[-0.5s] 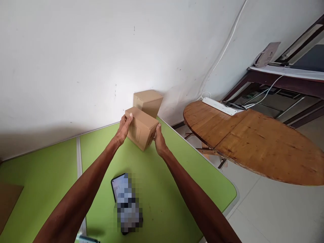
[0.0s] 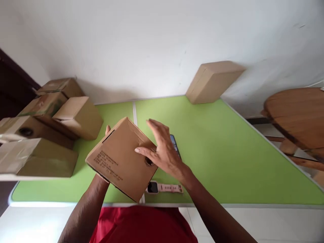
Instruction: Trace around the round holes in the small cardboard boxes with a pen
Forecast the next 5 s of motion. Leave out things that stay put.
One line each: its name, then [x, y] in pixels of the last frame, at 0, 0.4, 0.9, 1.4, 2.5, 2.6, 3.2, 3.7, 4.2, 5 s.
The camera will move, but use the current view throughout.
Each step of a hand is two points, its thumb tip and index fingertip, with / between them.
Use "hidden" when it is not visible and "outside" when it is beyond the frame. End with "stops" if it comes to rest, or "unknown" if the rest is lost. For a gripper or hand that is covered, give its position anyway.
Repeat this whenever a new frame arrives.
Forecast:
small cardboard box with printed text and white label: [123, 159] [103, 191] [124, 184] [128, 187] [113, 187] [106, 189] [102, 186] [127, 185] [140, 203] [140, 202]
black and clear pen: [121, 151] [121, 151] [121, 151] [121, 151] [121, 151] [121, 151] [130, 152] [108, 198] [98, 227] [138, 212]
right hand: [133, 149]/[141, 122] [122, 174]/[125, 168] [120, 173]/[129, 160] [135, 165]/[139, 166] [167, 158]/[166, 152] [174, 164]/[174, 159] [141, 154]/[139, 156] [146, 170]/[155, 172] [134, 191]/[129, 188] [142, 188]/[140, 196]

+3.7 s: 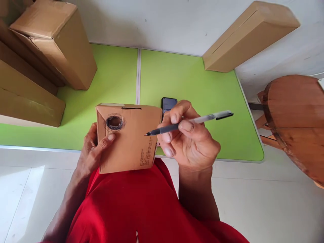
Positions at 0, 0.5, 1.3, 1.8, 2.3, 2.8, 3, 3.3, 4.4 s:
small cardboard box with printed text and white label: [128, 138] [140, 153] [140, 152] [140, 152] [121, 143] [124, 145] [123, 146] [126, 147] [117, 147]
black and clear pen: hidden hidden hidden hidden [176, 94] [154, 99] [151, 97] stops
black smartphone: [169, 108] [169, 108] [169, 108] [169, 108] [169, 108] [169, 108] [169, 108] [169, 111] [166, 128]
left hand: [115, 133]/[111, 128] [132, 146]/[124, 138] [130, 146]/[123, 137] [132, 145]/[124, 136] [106, 137]/[103, 131] [111, 138]/[106, 130] stops
right hand: [177, 115]/[176, 122] [145, 140]/[140, 137] [152, 138]/[148, 146] [158, 132]/[154, 131] [154, 100]/[157, 108] [146, 108]/[148, 110] [161, 116]/[173, 112] [161, 123]/[173, 118] [180, 119]/[143, 125]

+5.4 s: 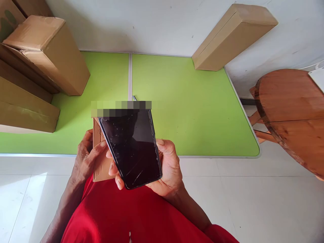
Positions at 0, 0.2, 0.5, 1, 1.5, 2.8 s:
small cardboard box with printed text and white label: [101, 155] [101, 157] [101, 158] [103, 151] [112, 147] [122, 149]
black smartphone: [131, 145] [129, 148] [127, 148] [130, 148] [146, 139] [160, 116]
right hand: [153, 137]/[124, 141] [151, 139]/[121, 141] [151, 141]/[121, 143] [149, 135]/[126, 145] [163, 130]/[136, 133] [164, 111]/[167, 116]

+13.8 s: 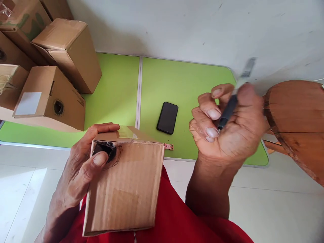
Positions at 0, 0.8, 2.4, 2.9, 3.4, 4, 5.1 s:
tall taped cardboard box with corner hole: [126, 182] [123, 182] [125, 181] [129, 187] [121, 188] [122, 188] [112, 186]
black and clear pen: [234, 97] hidden hidden hidden hidden hidden [191, 157]
left hand: [110, 148]/[116, 130] [109, 146]/[115, 129] [109, 144]/[118, 128] [119, 213]/[121, 125] [121, 215]/[119, 121] [125, 202]/[120, 120] [105, 148]/[103, 127]
right hand: [235, 81]/[220, 102] [174, 150]/[174, 137] [181, 147]/[179, 138] unknown

